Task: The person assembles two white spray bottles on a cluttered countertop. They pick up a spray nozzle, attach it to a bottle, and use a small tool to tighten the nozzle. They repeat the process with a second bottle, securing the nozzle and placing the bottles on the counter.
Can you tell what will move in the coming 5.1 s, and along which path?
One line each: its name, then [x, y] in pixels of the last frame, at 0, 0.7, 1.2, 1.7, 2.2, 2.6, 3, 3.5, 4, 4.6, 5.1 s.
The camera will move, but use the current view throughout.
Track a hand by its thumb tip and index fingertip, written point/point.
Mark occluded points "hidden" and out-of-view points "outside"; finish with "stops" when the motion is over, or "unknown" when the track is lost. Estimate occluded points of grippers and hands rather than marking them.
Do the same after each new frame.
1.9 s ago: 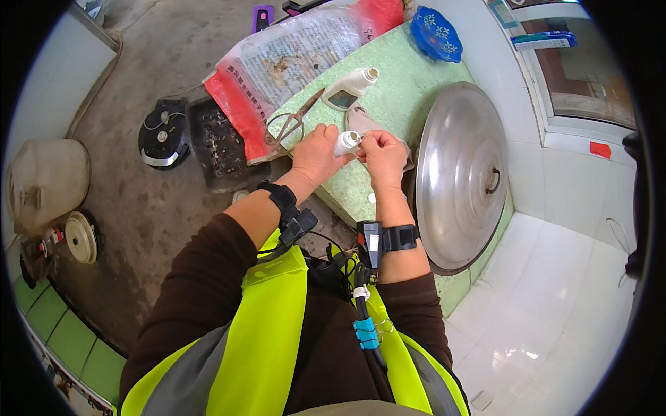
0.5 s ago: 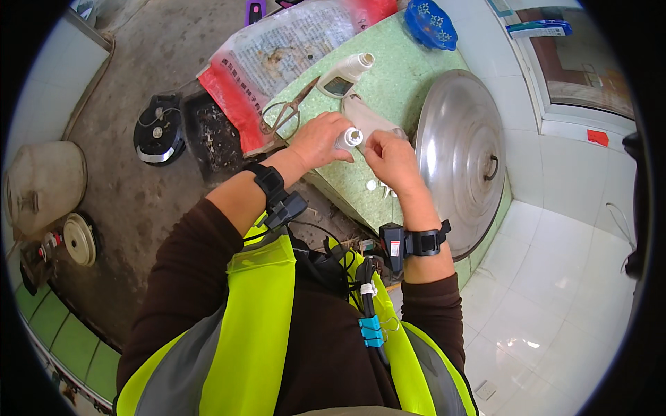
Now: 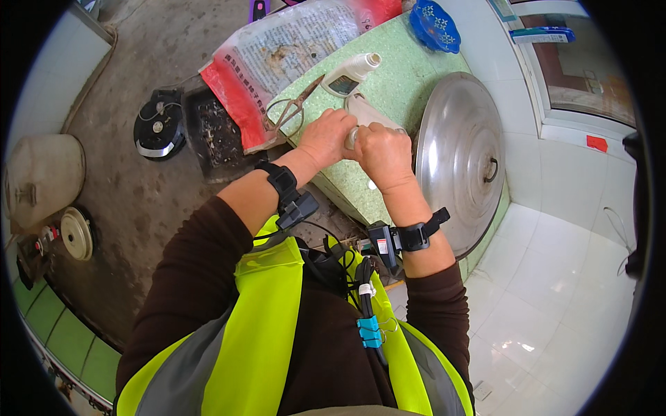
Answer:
left hand: [352, 151]/[350, 130] [358, 145]/[353, 129] [353, 154]/[364, 126] [359, 141]/[350, 119] [355, 139]/[350, 118] [358, 145]/[355, 125] [359, 143]/[348, 121] [356, 141]/[347, 122] [357, 140]/[358, 124] stops
right hand: [364, 142]/[367, 142] [369, 131]/[370, 130] [370, 133]/[368, 133] [376, 122]/[378, 122] [361, 128]/[370, 130] [363, 127]/[368, 131] [368, 130]/[370, 131] [364, 133]/[372, 132] [363, 134]/[366, 132] [364, 130]/[368, 130] [370, 130]/[372, 131]

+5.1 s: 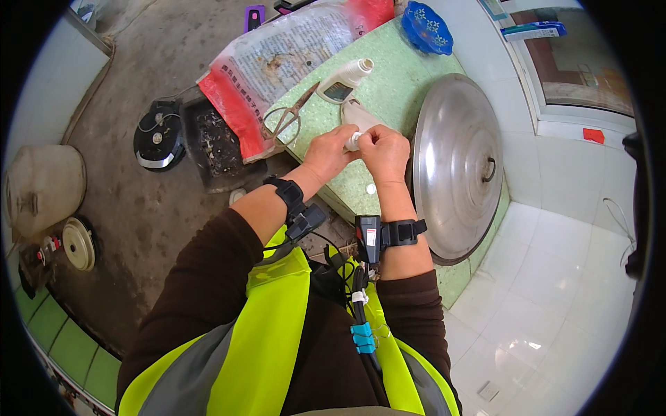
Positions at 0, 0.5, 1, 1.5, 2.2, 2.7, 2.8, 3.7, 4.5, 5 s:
white plastic bottle with black label: [352, 142] [351, 141] [353, 149] [349, 139] [335, 140] [329, 143] [328, 143] [344, 142] [345, 141] [328, 145]
left hand: [359, 152]/[356, 130] [360, 152]/[353, 129] [357, 159]/[361, 136] [353, 150]/[353, 128] [346, 151]/[348, 127] [337, 141]/[341, 120] [336, 141]/[340, 120] [346, 157]/[360, 134] [343, 154]/[359, 129] [309, 162]/[314, 122]
right hand: [366, 136]/[368, 137] [362, 141]/[369, 135] [366, 143]/[369, 140] [366, 136]/[363, 143] [392, 281]/[390, 285] [395, 316]/[398, 314] [397, 316]/[399, 312] [365, 145]/[361, 137] [383, 150]/[383, 154] [361, 204]/[376, 192]

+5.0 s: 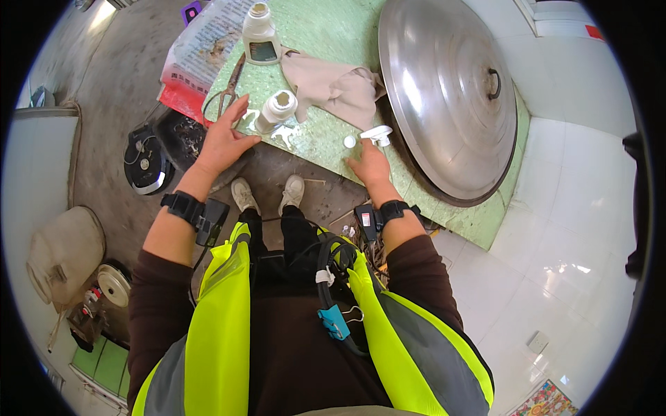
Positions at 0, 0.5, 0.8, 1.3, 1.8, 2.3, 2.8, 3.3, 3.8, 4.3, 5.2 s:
white plastic bottle with black label: [275, 112] [275, 112] [275, 112] [275, 112] [278, 114] [286, 106] [265, 101] [258, 98] [230, 88] [213, 88] [221, 115]
white trigger spray nozzle with tube: [377, 135] [377, 135] [377, 135] [378, 136] [405, 151] [504, 39] hidden hidden outside hidden [241, 17]
left hand: [257, 139]/[246, 95] [253, 152]/[243, 111] [249, 154]/[242, 118] [258, 152]/[251, 116] [279, 140]/[261, 97] [288, 128]/[276, 102] [265, 135]/[251, 104] [262, 136]/[244, 100] [239, 139]/[217, 90] [217, 142]/[186, 92] [225, 171]/[202, 113]
right hand: [348, 161]/[362, 142] [347, 153]/[357, 140] [370, 156]/[388, 142] [377, 147]/[389, 140] [405, 164]/[412, 153] [503, 70]/[493, 45] unknown

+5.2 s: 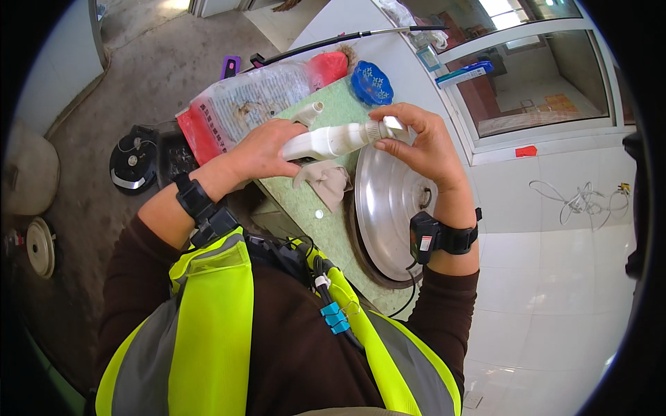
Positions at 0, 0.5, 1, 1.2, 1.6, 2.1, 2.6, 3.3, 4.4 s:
white plastic bottle with black label: [317, 144] [314, 142] [317, 132] [314, 130] [315, 130] [315, 141] [308, 148] [320, 137] [329, 142]
white trigger spray nozzle with tube: [389, 128] [385, 123] [388, 110] [382, 106] [372, 119] [365, 135] [369, 87] [382, 70] [393, 66]
left hand: [298, 169]/[306, 138] [297, 169]/[303, 136] [294, 154]/[301, 124] [292, 152]/[298, 123] [292, 149]/[298, 121] [289, 155]/[298, 130] [296, 170]/[312, 147] [316, 157]/[323, 132] [323, 163]/[333, 141]
right hand: [378, 147]/[376, 118] [373, 141]/[375, 121] [364, 114]/[378, 116] [366, 111]/[384, 88] [371, 129]/[360, 105] [360, 139]/[358, 124] [384, 104]/[362, 69] [382, 87]/[367, 70] [396, 84]/[376, 72]

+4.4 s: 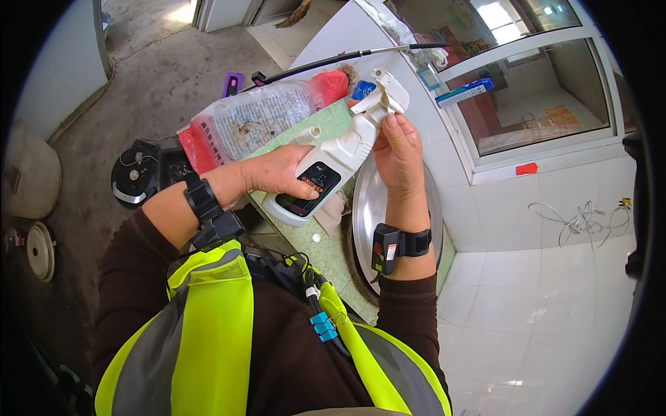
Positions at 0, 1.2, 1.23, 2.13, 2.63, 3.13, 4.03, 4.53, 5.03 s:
white plastic bottle with black label: [323, 173] [324, 169] [324, 169] [321, 148] [320, 147] [317, 142] [310, 155] [316, 139] [318, 154]
white trigger spray nozzle with tube: [387, 95] [385, 90] [385, 90] [379, 82] [385, 90] [382, 93] [381, 115] [380, 95] [388, 110]
left hand: [315, 196]/[326, 172] [314, 194]/[325, 170] [314, 192]/[325, 168] [314, 171]/[319, 145] [311, 171]/[314, 146] [306, 165]/[309, 142] [298, 179]/[311, 151] [306, 163]/[308, 134] [308, 176]/[319, 147]
right hand: [389, 115]/[370, 101] [389, 112]/[369, 93] [387, 111]/[369, 93] [368, 103]/[365, 90] [373, 106]/[376, 88] [378, 112]/[369, 93] [368, 135]/[387, 84] [363, 110]/[392, 91] [359, 113]/[360, 100]

